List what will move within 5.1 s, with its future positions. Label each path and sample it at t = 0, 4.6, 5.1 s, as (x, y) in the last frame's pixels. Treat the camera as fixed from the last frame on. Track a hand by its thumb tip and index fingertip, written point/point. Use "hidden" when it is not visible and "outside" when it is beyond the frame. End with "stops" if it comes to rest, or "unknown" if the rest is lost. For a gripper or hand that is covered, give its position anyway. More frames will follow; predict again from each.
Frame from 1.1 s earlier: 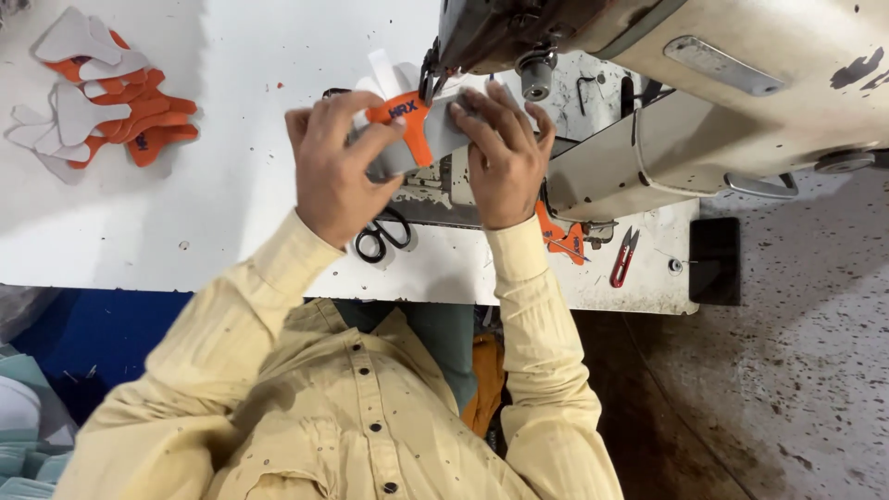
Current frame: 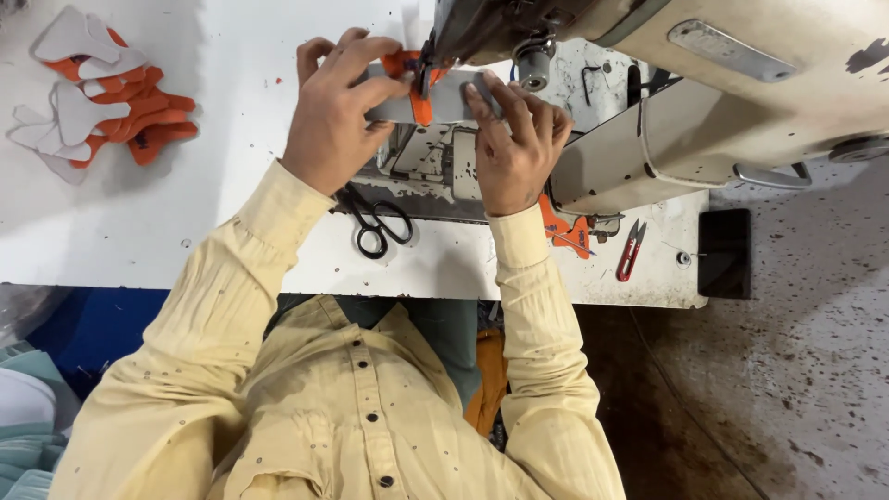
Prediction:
grey and white shoe upper with orange patch: (428, 97) (348, 79) (356, 79)
left hand: (385, 112)/(400, 92) (373, 141)/(363, 146) (416, 159)/(410, 161)

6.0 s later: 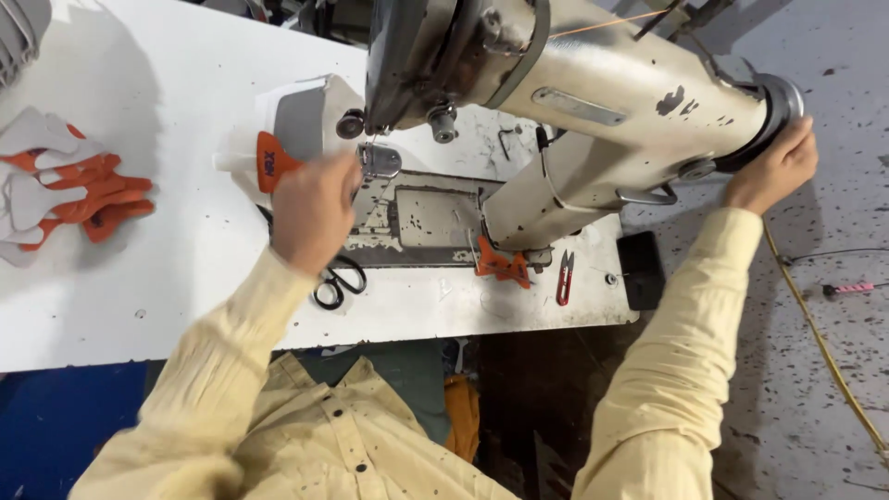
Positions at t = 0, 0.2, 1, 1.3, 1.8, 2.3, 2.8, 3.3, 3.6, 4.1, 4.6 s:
grey and white shoe upper with orange patch: (300, 132) (300, 132) (305, 140) (310, 118) (341, 142) stops
black scissors: (333, 275) (333, 275) (333, 275) (333, 275) (333, 275) (316, 268) (377, 320) (337, 336) (355, 314) (334, 277) (271, 195)
sewing machine handwheel: (771, 119) (782, 117) (733, 141) (733, 141) hidden hidden hidden hidden hidden hidden hidden
left hand: (344, 184)/(350, 188) (338, 310)/(352, 300) (313, 203)/(284, 160) (324, 200)/(289, 156) (388, 260)/(387, 268) (302, 322)/(301, 324) (285, 267)/(277, 268) (312, 275)/(306, 274) (318, 280)/(312, 277) (344, 169)/(340, 163) (359, 162)/(350, 149)
right hand: (814, 124)/(783, 126) (832, 97)/(804, 131) (379, 330)/(362, 333) (386, 345)/(370, 350) (471, 364)/(462, 365) (350, 301)/(352, 282) (374, 382)/(373, 380) (398, 362)/(353, 389) (370, 357)/(381, 368) (367, 291)/(361, 275) (374, 298)/(370, 276)

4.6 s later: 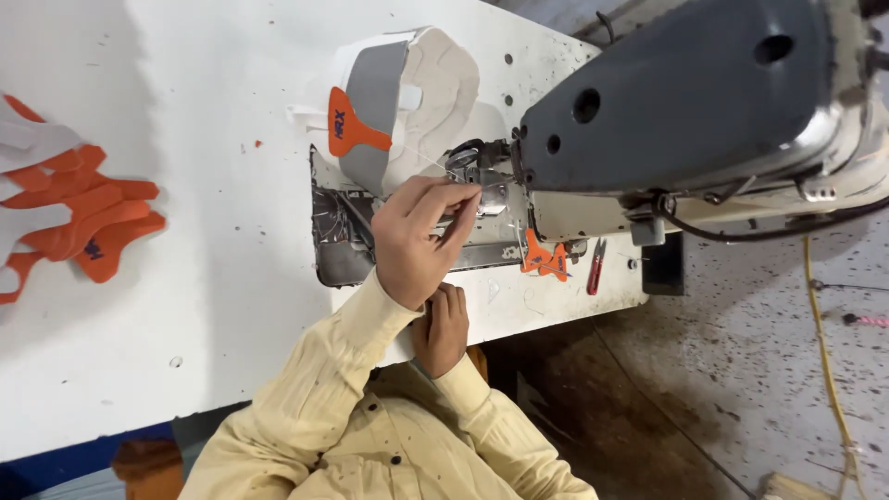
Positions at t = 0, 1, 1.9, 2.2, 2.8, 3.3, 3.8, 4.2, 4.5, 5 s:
grey and white shoe upper with pull tab: hidden hidden hidden hidden hidden outside (6, 315) (383, 295) (398, 294) (410, 288)
black scissors: (361, 222) (361, 222) (361, 222) (361, 222) (361, 222) (361, 222) (470, 323) (546, 357) stops
left hand: (474, 200)/(471, 188) (469, 205)/(468, 174) (457, 196)/(454, 177) (450, 213)/(455, 204) (435, 272)/(435, 260) outside outside (456, 339)/(426, 297) (466, 329)/(436, 284) (440, 362)/(428, 321)
right hand: (427, 311)/(425, 289) (431, 305)/(442, 276) (536, 239)/(525, 234) (541, 160)/(509, 124) (506, 164)/(482, 128) (492, 268)/(495, 253) (467, 314)/(461, 301) (461, 335)/(454, 297) (484, 323)/(468, 299) (479, 313)/(462, 296)

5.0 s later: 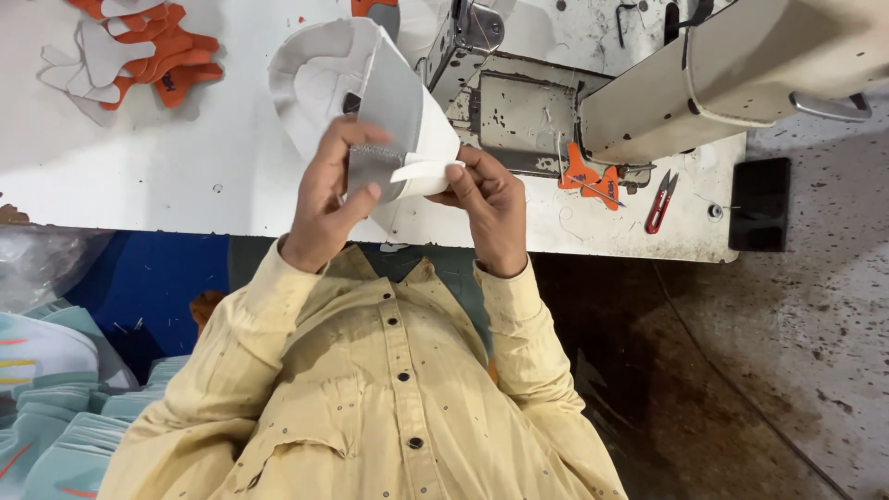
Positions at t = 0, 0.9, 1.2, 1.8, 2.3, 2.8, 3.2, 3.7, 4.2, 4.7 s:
orange HRX heel patch: hidden hidden hidden hidden hidden (81, 34) (305, 167) (398, 158) stops
left hand: (386, 186)/(376, 142) (398, 168)/(374, 167) (404, 169)/(373, 180) (137, 65)/(99, 34) (143, 62)/(126, 47) (85, 50)/(84, 47) (295, 175)/(290, 157) (389, 164)/(381, 149) stops
right hand: (452, 168)/(440, 155) (442, 177)/(429, 164) (436, 182)/(434, 168) (434, 172)/(439, 163) (430, 165)/(433, 156) (437, 169)/(440, 159) (439, 166)/(444, 154) (428, 163)/(433, 146) stops

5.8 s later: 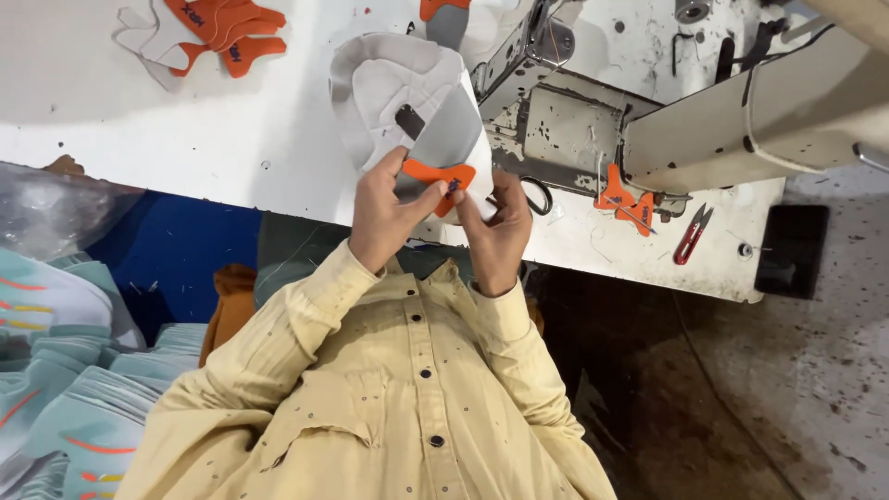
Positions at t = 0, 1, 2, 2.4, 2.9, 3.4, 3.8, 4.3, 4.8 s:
grey and white shoe upper with pull tab: (413, 122) (503, 163) (524, 98) (521, 91) (526, 82) (528, 83) (518, 72) (518, 62) (512, 62)
orange HRX heel patch: (446, 181) (500, 168) (515, 87) (514, 77) (518, 67) (523, 60) (511, 40) (518, 23) (517, 17)
left hand: (443, 185)/(428, 172) (496, 176)/(501, 129) (510, 83)/(508, 29) (511, 71)/(505, 19) (513, 56)/outside (516, 48)/outside (513, 27)/outside (522, 11)/outside (512, 13)/outside
right hand: (459, 194)/(478, 177) (552, 186)/(527, 155) (569, 85)/(582, 24) (567, 80)/(559, 30) (565, 108)/(593, 26) (574, 117)/(565, 70) (541, 117)/(543, 59) (536, 100)/(549, 42) (558, 93)/(558, 41)

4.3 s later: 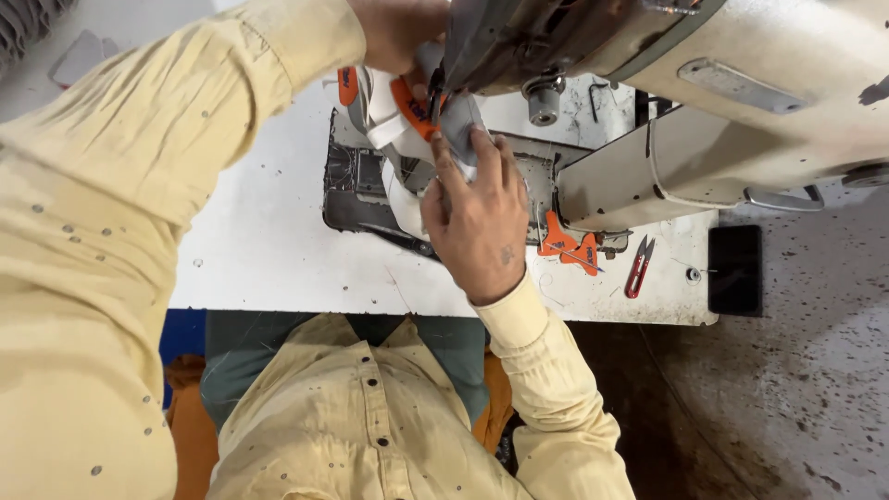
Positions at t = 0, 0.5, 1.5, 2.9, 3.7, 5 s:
grey and white shoe upper with orange patch: (353, 92) (353, 92) (353, 92) (353, 92) (353, 92) (176, 108)
grey and white shoe upper with pull tab: (424, 139) (419, 138) (407, 142) (393, 144) (399, 150) (399, 150)
orange HRX heel patch: (415, 106) (415, 99) (401, 97) (389, 124) stops
black scissors: (410, 243) (410, 243) (410, 243) (410, 243) (398, 306) (306, 270)
left hand: (420, 90)/(457, 64) (412, 91)/(436, 49) (392, 96)/(391, 50) (391, 142)/(362, 116) (333, 140)/(322, 128) (229, 159)/(168, 127)
right hand: (438, 185)/(435, 135) (459, 173)/(447, 128) (478, 158)/(440, 127) (489, 138)/(492, 124) (442, 328)/(441, 311) (348, 269)/(361, 273)

